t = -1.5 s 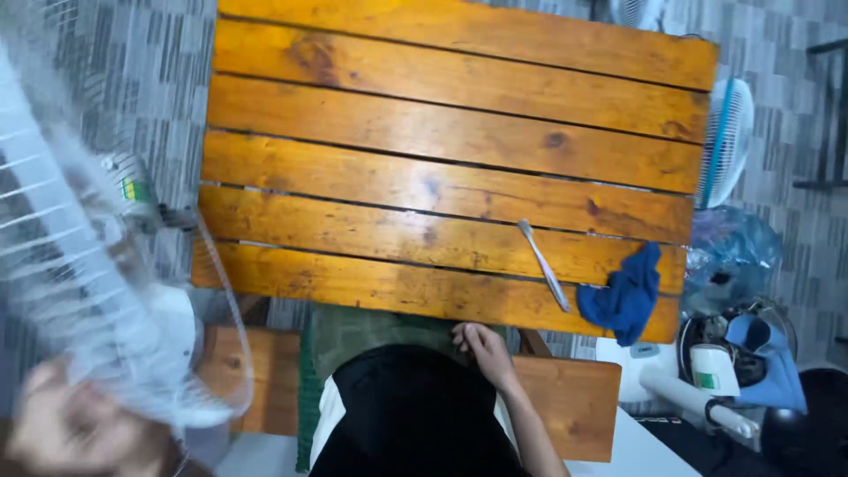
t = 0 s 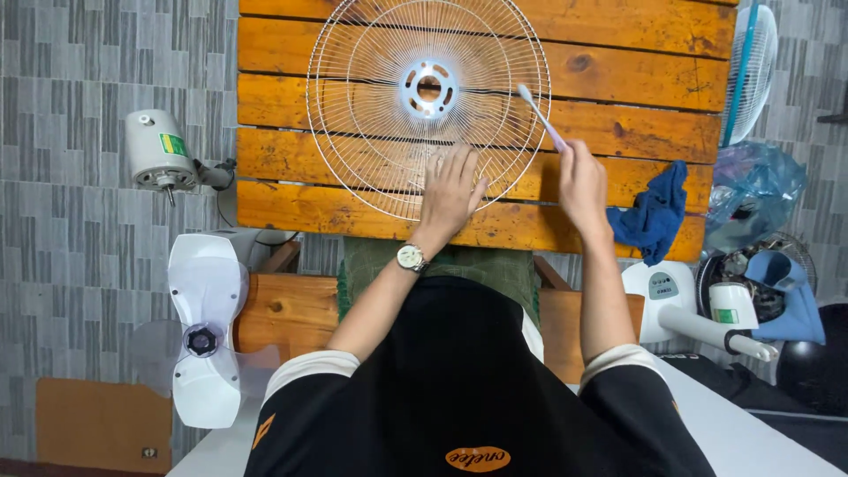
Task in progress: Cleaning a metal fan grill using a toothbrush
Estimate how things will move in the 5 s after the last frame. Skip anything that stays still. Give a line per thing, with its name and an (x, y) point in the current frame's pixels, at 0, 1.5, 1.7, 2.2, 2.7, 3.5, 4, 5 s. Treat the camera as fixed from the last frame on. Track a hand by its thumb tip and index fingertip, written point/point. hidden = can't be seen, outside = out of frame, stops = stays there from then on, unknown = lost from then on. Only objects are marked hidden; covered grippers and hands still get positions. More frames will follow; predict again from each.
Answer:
pink toothbrush: (546, 123) (526, 90) (534, 179) (498, 37) (541, 171) (535, 175) (522, 76) (522, 142)
left hand: (486, 179)/(479, 158) (493, 177)/(473, 135) (492, 177)/(474, 135) (493, 179)/(470, 134) stops
right hand: (563, 150)/(561, 149) (532, 115)/(543, 121) (541, 201)/(548, 200) (504, 59)/(503, 37) (556, 200)/(545, 173) (546, 206)/(536, 177) (535, 111)/(524, 82) (523, 183)/(518, 153)

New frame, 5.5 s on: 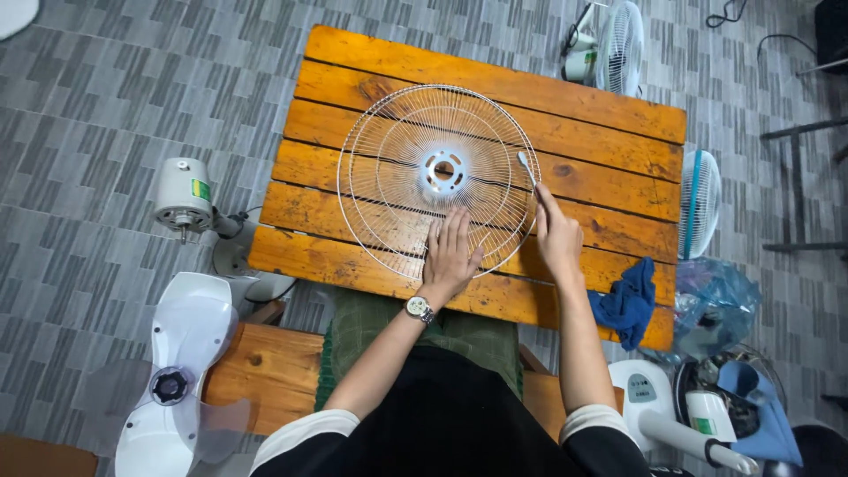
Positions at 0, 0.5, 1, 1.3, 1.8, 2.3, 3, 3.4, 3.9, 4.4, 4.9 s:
pink toothbrush: (534, 182) (513, 258) (515, 209) (505, 255) (504, 219) (517, 173) (518, 203) (511, 204) (474, 244) (496, 222) (477, 216)
left hand: (484, 247)/(471, 211) (485, 250)/(473, 214) (483, 250)/(470, 215) (482, 251)/(471, 216) (483, 250)/(472, 220) (484, 250)/(472, 225) (479, 260)/(479, 247) (468, 270)/(468, 262) stops
right hand: (537, 212)/(532, 187) (520, 289)/(516, 260) (519, 236)/(518, 212) (515, 277)/(511, 255) (512, 247)/(507, 227) (529, 195)/(524, 175) (528, 229)/(519, 204) (514, 231)/(509, 206) (491, 266)/(483, 243) (492, 254)/(484, 229) (477, 241)/(467, 221)

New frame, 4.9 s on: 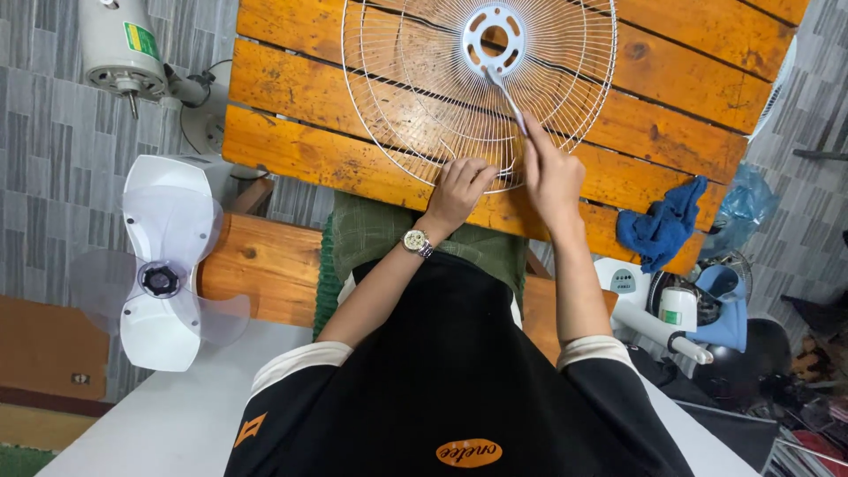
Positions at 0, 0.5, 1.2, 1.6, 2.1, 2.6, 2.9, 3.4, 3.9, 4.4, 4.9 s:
pink toothbrush: (513, 107) (507, 112) (529, 86) (532, 85) (532, 85) (531, 85) (529, 81) (527, 82) (510, 136) (524, 55) (509, 55)
right hand: (513, 149)/(505, 121) (513, 157)/(510, 130) (554, 162)/(574, 123) (561, 199)/(567, 187) (563, 173)/(561, 165) (558, 128)/(562, 118) (550, 131)/(559, 119) (553, 126)/(561, 118) (534, 175)/(536, 161) (523, 104)/(526, 66) (505, 109)/(510, 69)

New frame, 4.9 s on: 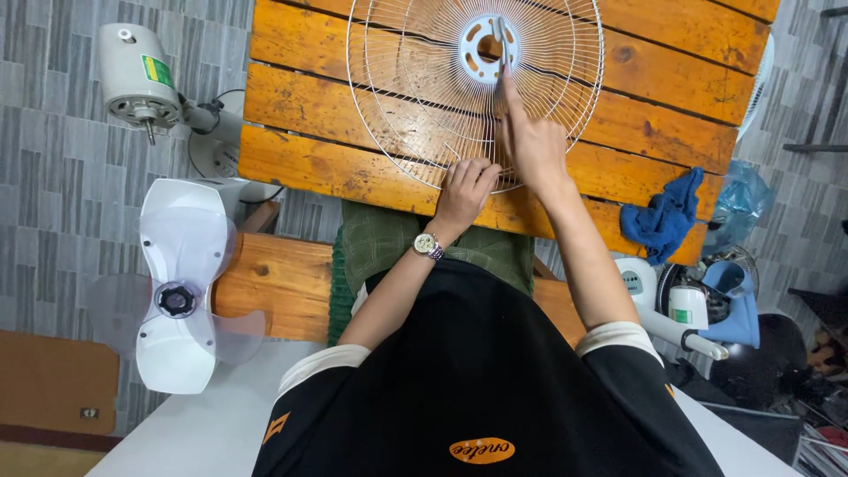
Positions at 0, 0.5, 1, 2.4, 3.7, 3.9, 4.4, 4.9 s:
pink toothbrush: (505, 62) (505, 57) (565, 70) (506, 60) (495, 60) (495, 102) (494, 74) (511, 65)
right hand: (505, 111)/(508, 72) (508, 119)/(504, 76) (568, 124)/(560, 84) (510, 111)/(507, 72) (504, 111)/(499, 73) (515, 153)/(507, 115) (508, 129)/(501, 93) (528, 113)/(521, 83)

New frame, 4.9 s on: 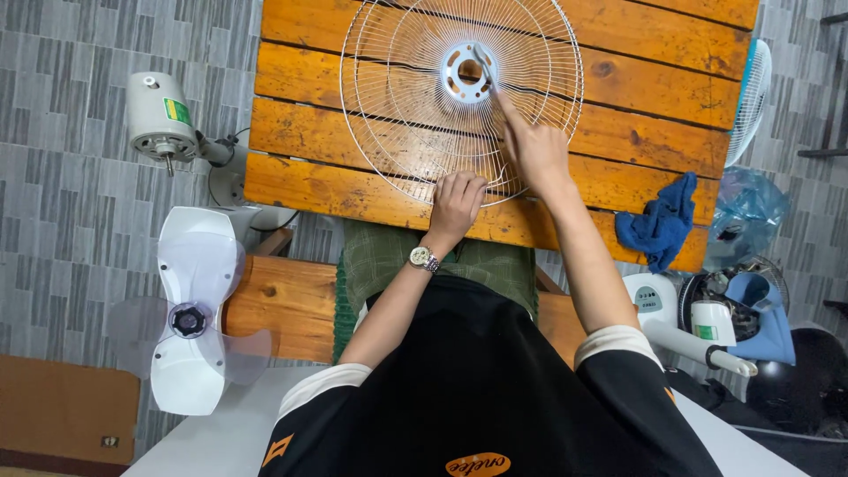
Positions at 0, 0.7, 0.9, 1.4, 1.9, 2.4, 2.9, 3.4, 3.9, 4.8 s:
white wire fan grill: (465, 80) (464, 81) (465, 81) (462, 79) (465, 77) (463, 79) (463, 78) (470, 67) (484, 58) (479, 49)
pink toothbrush: (492, 83) (464, 104) (492, 123) (472, 111) (481, 75) (513, 78) (529, 152) (599, 178) (563, 182) (514, 179)
left hand: (484, 186)/(484, 181) (483, 186)/(483, 181) (484, 186)/(484, 182) (484, 186)/(482, 181) (483, 185)/(482, 180) (481, 186)/(481, 182) (480, 186)/(480, 182) (493, 173)/(486, 172) (514, 157)/(506, 153) (509, 159)/(505, 151)
right hand: (507, 125)/(499, 97) (481, 144)/(471, 112) (511, 158)/(499, 128) (486, 154)/(476, 120) (479, 118)/(474, 83) (514, 117)/(509, 83) (546, 182)/(544, 149) (592, 216)/(589, 214) (565, 206)/(547, 219) (505, 201)/(490, 218)

